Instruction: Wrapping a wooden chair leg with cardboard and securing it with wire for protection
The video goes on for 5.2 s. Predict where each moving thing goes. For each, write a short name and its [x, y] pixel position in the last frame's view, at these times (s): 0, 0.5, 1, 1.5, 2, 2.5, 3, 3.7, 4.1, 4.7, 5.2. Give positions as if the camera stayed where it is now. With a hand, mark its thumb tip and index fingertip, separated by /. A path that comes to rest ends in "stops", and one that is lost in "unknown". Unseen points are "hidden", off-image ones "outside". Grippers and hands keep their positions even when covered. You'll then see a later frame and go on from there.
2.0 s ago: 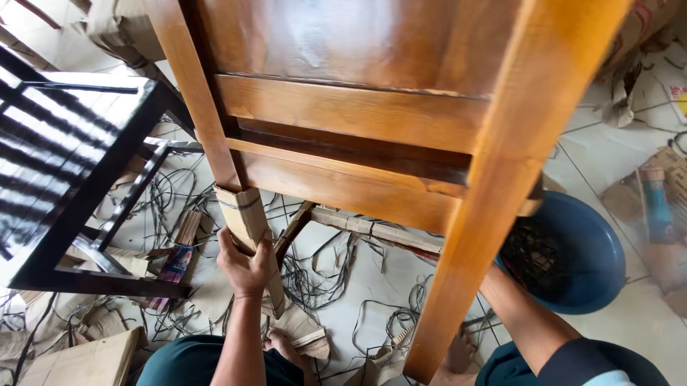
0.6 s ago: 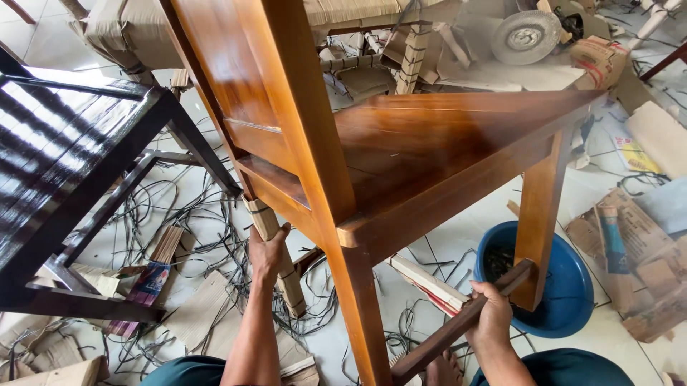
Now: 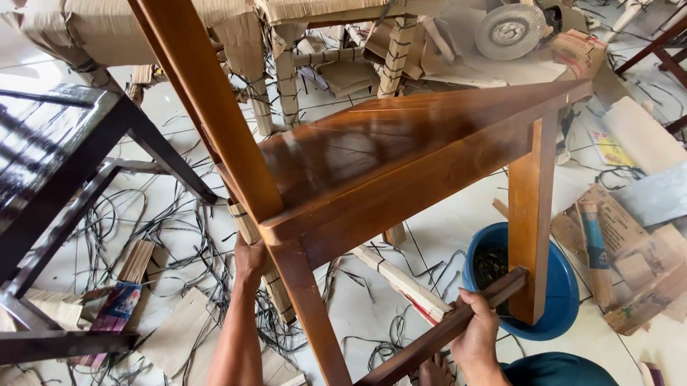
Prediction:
varnished brown wooden chair: [376, 177] [373, 175] [361, 174] [351, 173] [353, 174] [360, 166] [366, 169] [380, 180] [387, 175] [390, 166] [393, 163]
left hand: [270, 234]/[258, 229] [281, 223]/[265, 210] [280, 238]/[270, 226] [269, 234]/[263, 223] [266, 214]/[265, 206] [253, 196]/[257, 188] [232, 212]/[273, 217] [234, 185]/[269, 203] [247, 157]/[278, 180] [242, 147]/[276, 172] [231, 163]/[257, 175]
right hand: [468, 295]/[468, 294] [466, 301]/[465, 303] [468, 297]/[469, 303] [461, 285]/[464, 294] [582, 259]/[585, 254] [510, 234]/[536, 237] [559, 238]/[536, 252] [551, 290]/[524, 305] [543, 308]/[514, 316] [545, 304]/[515, 308] [537, 299]/[517, 290]

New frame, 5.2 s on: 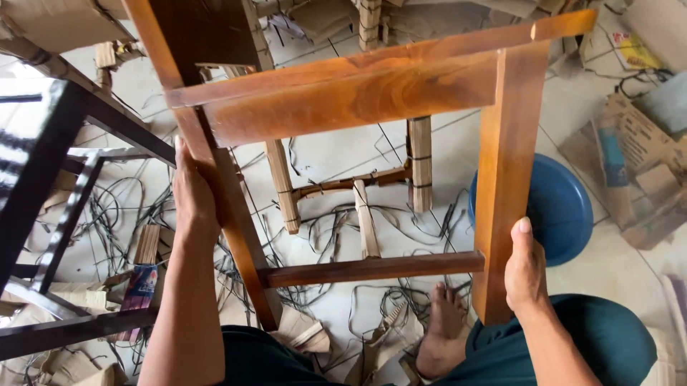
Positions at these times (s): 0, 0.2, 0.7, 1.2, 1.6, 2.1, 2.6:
varnished brown wooden chair: [349, 102] [345, 96] [335, 102] [379, 259] [381, 267] [350, 94] [355, 87]
left hand: [174, 131]/[213, 141] [191, 178]/[224, 191] [233, 196]/[238, 215] [252, 218]/[254, 221] [249, 216]/[252, 200] [258, 219]/[251, 219] [262, 216]/[257, 216]
right hand: [523, 223]/[508, 218] [511, 225]/[500, 217] [495, 248]/[492, 245] [461, 289]/[462, 274] [507, 259]/[543, 237] [488, 216]/[510, 219] [484, 232]/[522, 234]

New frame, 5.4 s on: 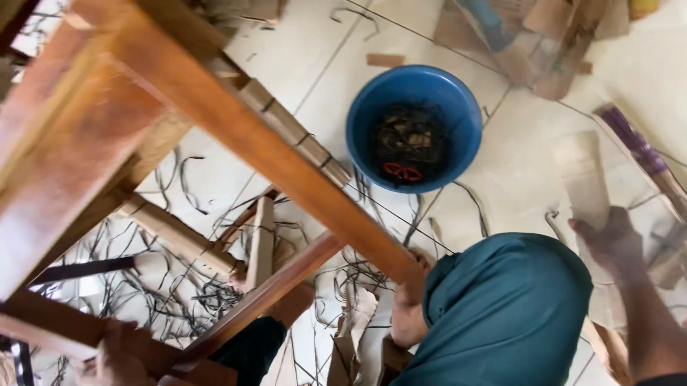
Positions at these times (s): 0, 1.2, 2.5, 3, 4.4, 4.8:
varnished brown wooden chair: [102, 150] outside [33, 138] [84, 107] [62, 124] outside
corrugated cardboard sheet: [584, 182] [276, 185] [264, 149] [276, 164] [282, 165] [280, 192]
thin dark tie wire: hidden hidden hidden hidden [472, 127] [347, 128]
left hand: [105, 330]/[99, 333] [258, 152]/[246, 149] [390, 245]/[378, 210] [361, 228]/[381, 211] [390, 269]/[393, 214] [328, 227]/[324, 201]
right hand: [575, 225]/[607, 218] [308, 242]/[322, 151] [363, 262]/[378, 233] [457, 122]/[458, 117] [493, 112]/[500, 119] [360, 122]/[362, 129]

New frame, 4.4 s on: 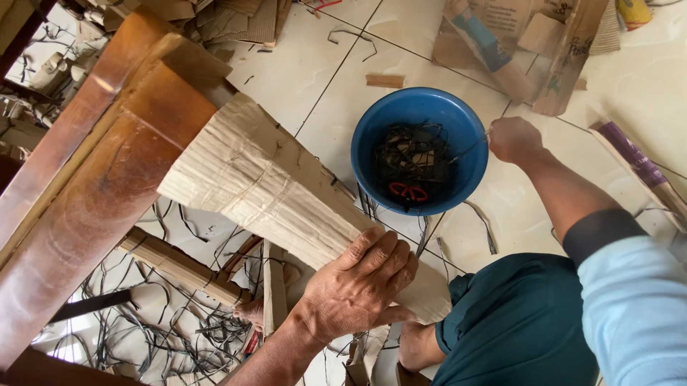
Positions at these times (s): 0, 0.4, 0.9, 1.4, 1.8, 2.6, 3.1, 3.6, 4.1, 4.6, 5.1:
varnished brown wooden chair: [91, 193] [13, 271] outside outside outside outside outside outside outside outside [10, 285]
corrugated cardboard sheet: [301, 209] [309, 238] [298, 262] [308, 262] [314, 242] [297, 258] [308, 252] [301, 262] [285, 286] [286, 287] [300, 245]
thin dark tie wire: [470, 149] [361, 169] [298, 201] [299, 208] [253, 235] [266, 250] [202, 267] [230, 284] [260, 202] [255, 213] [268, 200]
left hand: [414, 307]/[413, 252] [355, 274]/[351, 250] [266, 261]/[253, 258] [261, 245]/[235, 240] [281, 233]/[294, 200] [246, 240]/[284, 202] [167, 251]/[206, 226] [178, 291]/[210, 301] [238, 253]/[242, 232] [267, 226]/[276, 215] [263, 211]/[273, 206]
right hand: [490, 135]/[497, 140] [375, 164]/[374, 168] [282, 221]/[294, 183] [281, 205]/[307, 227] [282, 193]/[304, 231] [246, 228]/[265, 235] [255, 217]/[282, 207] [251, 213]/[275, 182] [278, 198]/[260, 184] [267, 221]/[257, 187] [293, 272]/[311, 212]

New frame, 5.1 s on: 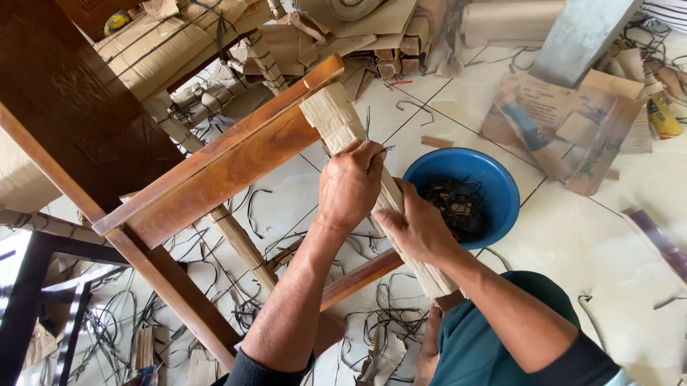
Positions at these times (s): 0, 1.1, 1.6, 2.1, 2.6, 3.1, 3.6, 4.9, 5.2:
thin dark tie wire: [382, 151] [360, 156] [360, 157] [354, 158] [358, 156] [358, 163] [364, 164] stops
left hand: [379, 155]/[382, 157] [367, 160]/[371, 165] [370, 166]/[375, 167] [347, 156]/[352, 163] [350, 161]/[357, 161] [347, 164]/[356, 164] [350, 167]/[357, 169] [344, 167]/[353, 169] [341, 167]/[347, 171]
right hand: [374, 211]/[388, 182] [368, 160]/[370, 162] [363, 137]/[359, 143] [369, 169]/[381, 184] [378, 162]/[366, 150] [381, 158]/[374, 152] [373, 157]/[368, 156] [378, 159]/[390, 155] [378, 160]/[375, 146]

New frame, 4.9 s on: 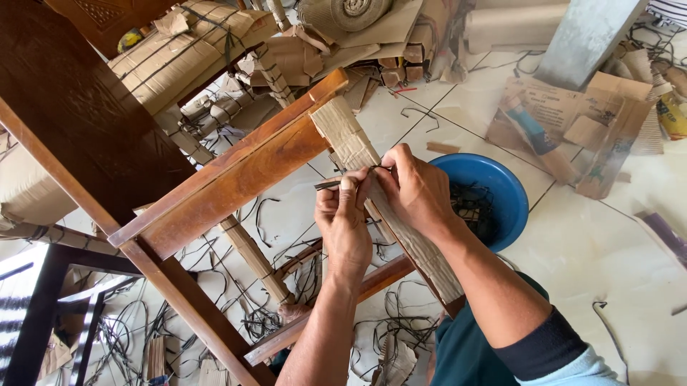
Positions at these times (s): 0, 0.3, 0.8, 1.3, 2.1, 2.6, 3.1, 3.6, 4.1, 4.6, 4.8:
thin dark tie wire: [365, 173] [365, 173] [361, 176] [359, 167] [349, 180] [334, 169] [363, 173] [363, 174] [357, 173] [352, 176] [346, 172]
left hand: [344, 177]/[352, 178] [341, 177]/[347, 180] [339, 178]/[343, 182] [323, 183]/[333, 184] [320, 179]/[331, 181] [334, 171]/[342, 179] [345, 174]/[352, 181] [356, 180]/[361, 176] [354, 178]/[360, 194] [350, 175]/[338, 163] [346, 178]/[334, 162]
right hand: [378, 167]/[389, 164] [377, 169]/[374, 155] [383, 169]/[389, 172] [386, 154]/[388, 158] [364, 160]/[368, 177] [336, 180]/[339, 188] [380, 159]/[388, 170] [368, 172]/[379, 179] [370, 167]/[364, 162] [364, 181]/[359, 175] [357, 182]/[355, 180]

